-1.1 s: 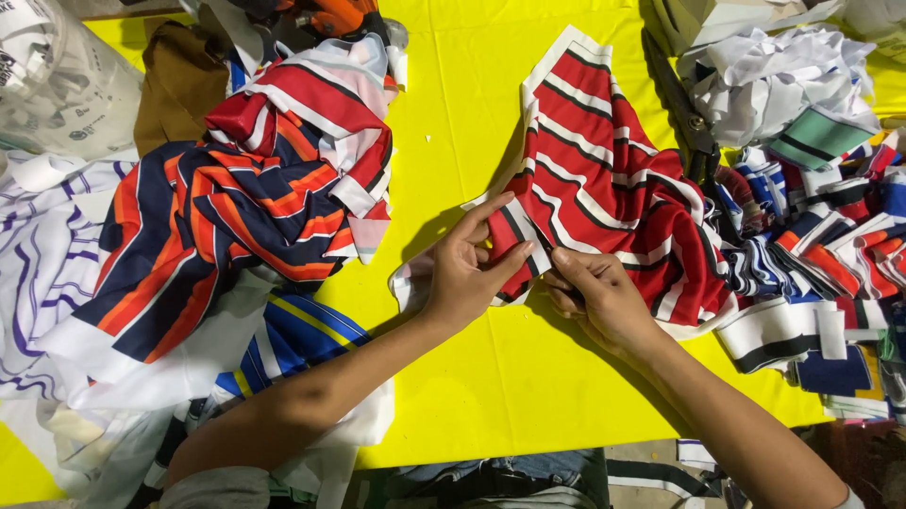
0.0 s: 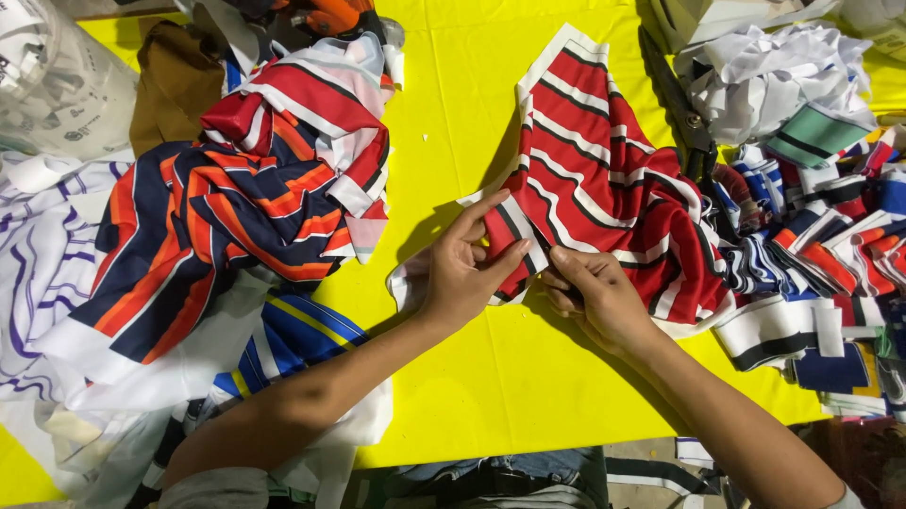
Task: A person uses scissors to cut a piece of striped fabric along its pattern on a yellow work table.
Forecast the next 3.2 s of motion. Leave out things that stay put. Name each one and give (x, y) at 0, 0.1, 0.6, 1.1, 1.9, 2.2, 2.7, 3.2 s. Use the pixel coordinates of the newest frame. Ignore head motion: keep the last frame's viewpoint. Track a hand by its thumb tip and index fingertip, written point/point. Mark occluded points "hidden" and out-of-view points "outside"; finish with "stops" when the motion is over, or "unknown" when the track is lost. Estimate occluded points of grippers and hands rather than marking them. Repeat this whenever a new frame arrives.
left hand: (528, 250)/(507, 190) (529, 250)/(508, 189) (530, 251)/(511, 189) (533, 257)/(514, 195) (535, 262)/(517, 199) (538, 264)/(516, 196) (540, 270)/(519, 200) (544, 270)/(514, 189)

